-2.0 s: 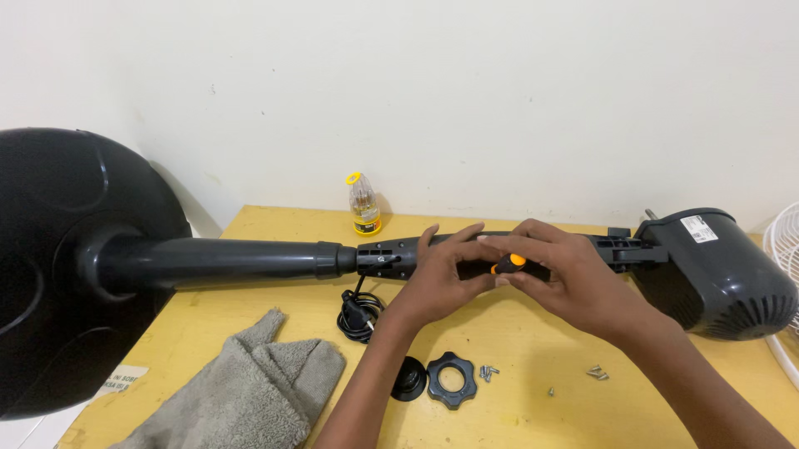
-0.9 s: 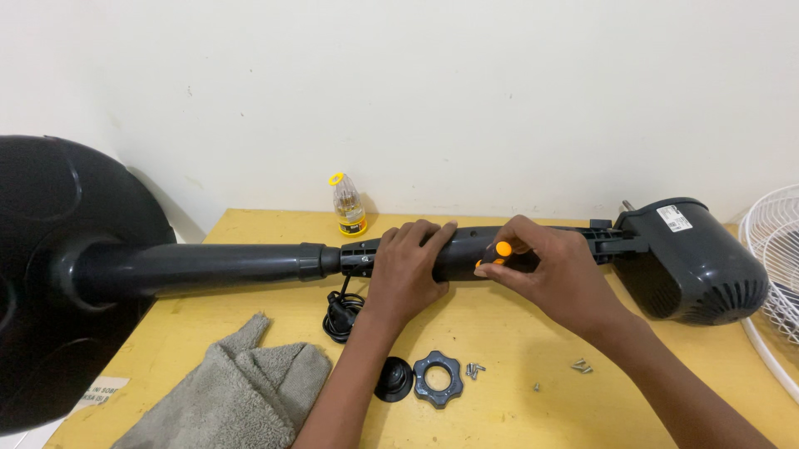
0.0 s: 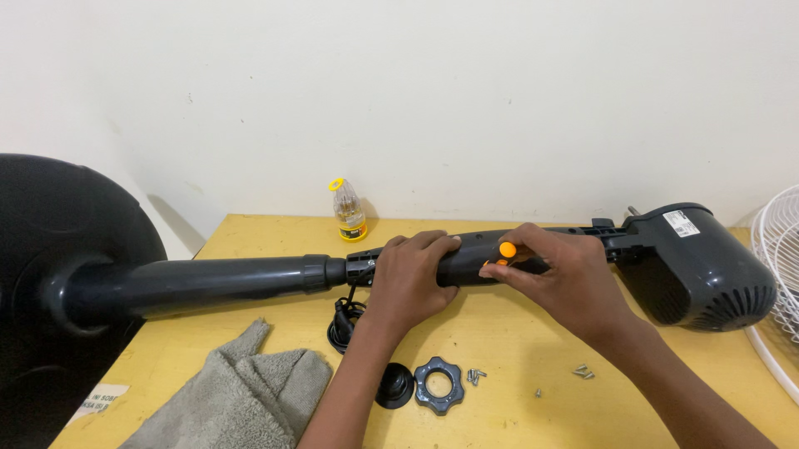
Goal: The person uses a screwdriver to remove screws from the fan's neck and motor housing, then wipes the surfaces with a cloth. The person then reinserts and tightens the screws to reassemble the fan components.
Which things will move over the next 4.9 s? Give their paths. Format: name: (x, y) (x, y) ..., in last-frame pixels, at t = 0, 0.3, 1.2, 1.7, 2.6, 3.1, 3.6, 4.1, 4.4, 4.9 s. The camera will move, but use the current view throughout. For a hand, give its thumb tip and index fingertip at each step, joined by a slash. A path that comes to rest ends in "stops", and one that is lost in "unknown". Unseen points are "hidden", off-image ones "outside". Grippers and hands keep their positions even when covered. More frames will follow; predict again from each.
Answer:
right hand: (489, 276)/(511, 250) (487, 273)/(522, 254) (510, 272)/(482, 236) (495, 265)/(472, 228) (506, 251)/(503, 235) (500, 263)/(502, 224) (515, 248)/(496, 222) (499, 262)/(497, 234) (505, 256)/(505, 234) (511, 256)/(499, 228)

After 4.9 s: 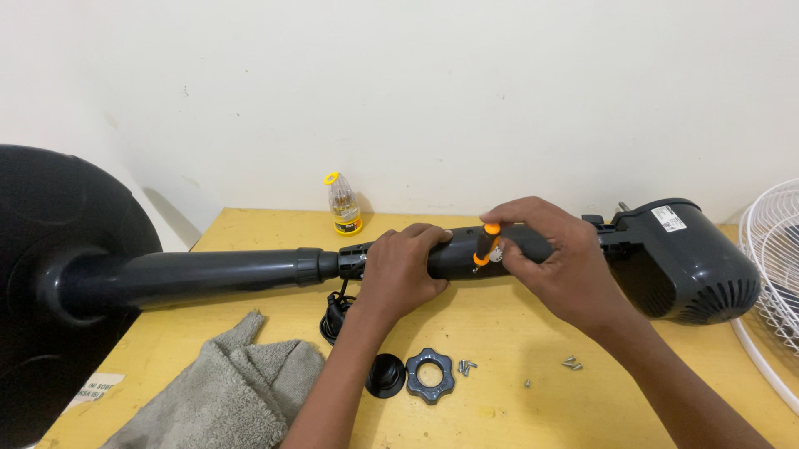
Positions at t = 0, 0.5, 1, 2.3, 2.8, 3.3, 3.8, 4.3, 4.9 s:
black pedestal fan body: (387, 259) (387, 260) (393, 265) (417, 249) (420, 257) (409, 257) stops
orange and black screwdriver: (486, 246) (516, 263) (519, 269) (570, 286) (561, 267) (539, 239) (523, 236) (506, 255) (507, 260)
left hand: (441, 282)/(446, 238) (442, 283)/(445, 239) (348, 291)/(368, 250) (382, 276)/(392, 235) (405, 282)/(410, 238) (469, 290)/(478, 236) (466, 268)/(486, 230) (470, 276)/(482, 230) (501, 273)/(498, 249)
right hand: (500, 248)/(489, 220) (493, 242)/(498, 217) (506, 248)/(520, 239) (550, 274)/(558, 217) (543, 219)/(568, 252) (535, 253)/(541, 228) (529, 243)/(516, 214) (506, 267)/(498, 239) (498, 274)/(475, 244)

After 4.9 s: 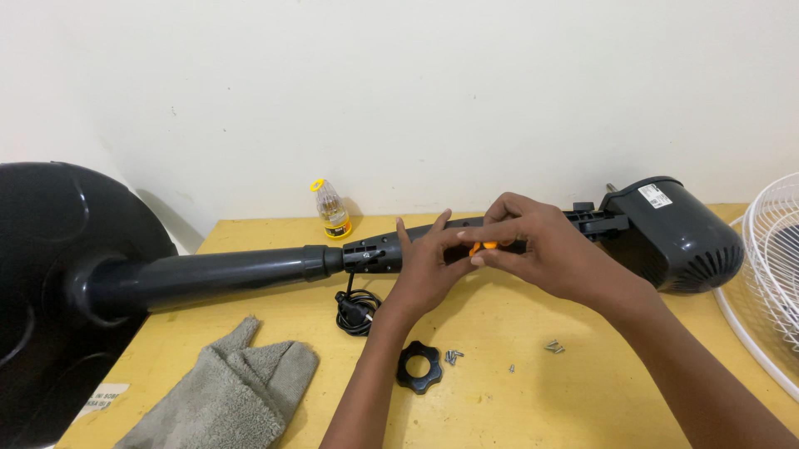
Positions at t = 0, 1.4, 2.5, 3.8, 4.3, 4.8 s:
orange and black screwdriver: (482, 248) (503, 216) hidden hidden hidden (501, 230)
left hand: (482, 263)/(478, 240) (437, 274)/(435, 207) (418, 256)/(428, 223) (430, 274)/(444, 225) (415, 280)/(430, 225) (421, 280)/(430, 229)
right hand: (474, 263)/(451, 236) (507, 207)/(493, 178) (519, 254)/(520, 206) (507, 278)/(500, 209) (525, 266)/(503, 220) (491, 232)/(490, 191)

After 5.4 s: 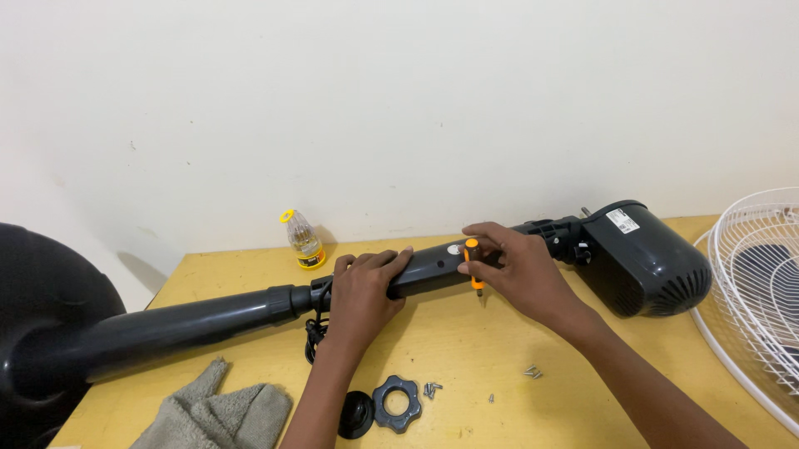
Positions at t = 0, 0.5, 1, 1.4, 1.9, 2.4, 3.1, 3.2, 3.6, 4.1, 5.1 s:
orange and black screwdriver: (474, 266) (472, 276) (479, 268) (480, 263) (467, 240) (451, 260) (452, 260) (452, 260) (453, 259) (445, 266) (455, 266)
left hand: (399, 301)/(409, 249) (416, 312)/(402, 247) (415, 325)/(398, 265) (416, 322)/(398, 269) stops
right hand: (461, 268)/(463, 235) (457, 273)/(466, 251) (457, 255)/(482, 250) (464, 249)/(481, 249) (474, 235)/(468, 210) (454, 262)/(446, 238) (455, 263)/(447, 239) (456, 263)/(448, 239) (455, 261)/(447, 237) (443, 287)/(439, 245) (446, 263)/(443, 244)

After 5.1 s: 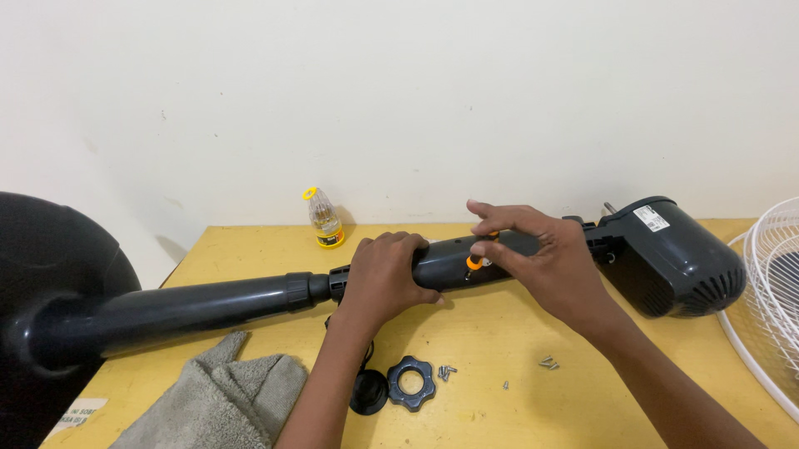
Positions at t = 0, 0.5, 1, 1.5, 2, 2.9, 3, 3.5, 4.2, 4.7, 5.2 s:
orange and black screwdriver: (482, 252) (478, 245) (479, 245) (484, 247) (485, 250) (480, 245) (484, 246) (583, 242) (590, 246) (602, 229) (589, 254)
left hand: (439, 306)/(423, 255) (440, 304)/(424, 253) (439, 304)/(423, 255) (440, 304)/(424, 254) (441, 306)/(423, 253) (442, 306)/(425, 253) (442, 308)/(425, 254) (434, 311)/(434, 248) (440, 292)/(441, 250) (445, 297)/(446, 232) (421, 303)/(428, 239)
right hand: (473, 249)/(472, 229) (489, 244)/(469, 213) (477, 254)/(473, 214) (485, 244)/(487, 231) (475, 260)/(464, 218) (483, 253)/(475, 221) (483, 251)/(479, 228) (517, 304)/(508, 244) (521, 272)/(520, 237) (522, 291)/(513, 237) (514, 306)/(505, 233)

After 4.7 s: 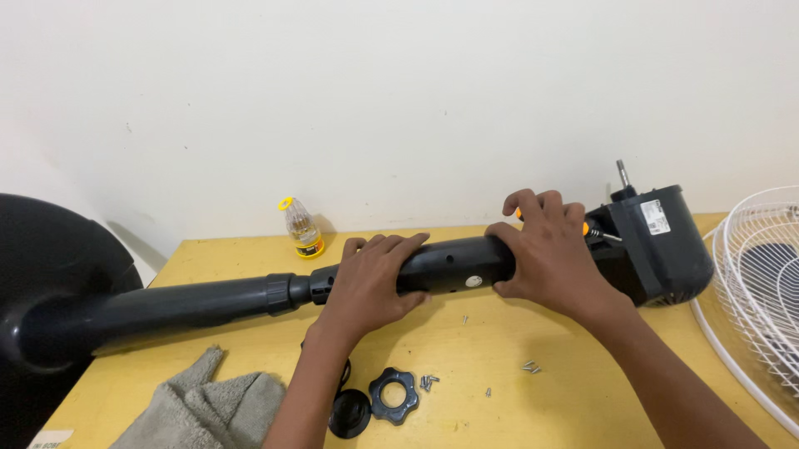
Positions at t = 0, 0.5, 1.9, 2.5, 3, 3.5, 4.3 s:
orange and black screwdriver: (579, 227) (568, 252) (580, 232) (580, 229) (505, 227) (412, 224) (367, 231)
small silver screw: (464, 321) (464, 321) hidden (520, 351) (526, 357) (526, 357) hidden
left hand: (425, 301)/(423, 235) (403, 308)/(406, 243) (449, 319)/(453, 321) (517, 349)/(518, 343) (337, 316)/(342, 263) (344, 315)/(339, 269) (339, 288)/(336, 278)
right hand: (503, 292)/(492, 237) (496, 306)/(484, 233) (502, 294)/(493, 232) (496, 290)/(489, 230) (513, 257)/(504, 209) (401, 221)/(412, 192) (354, 233)/(364, 224)

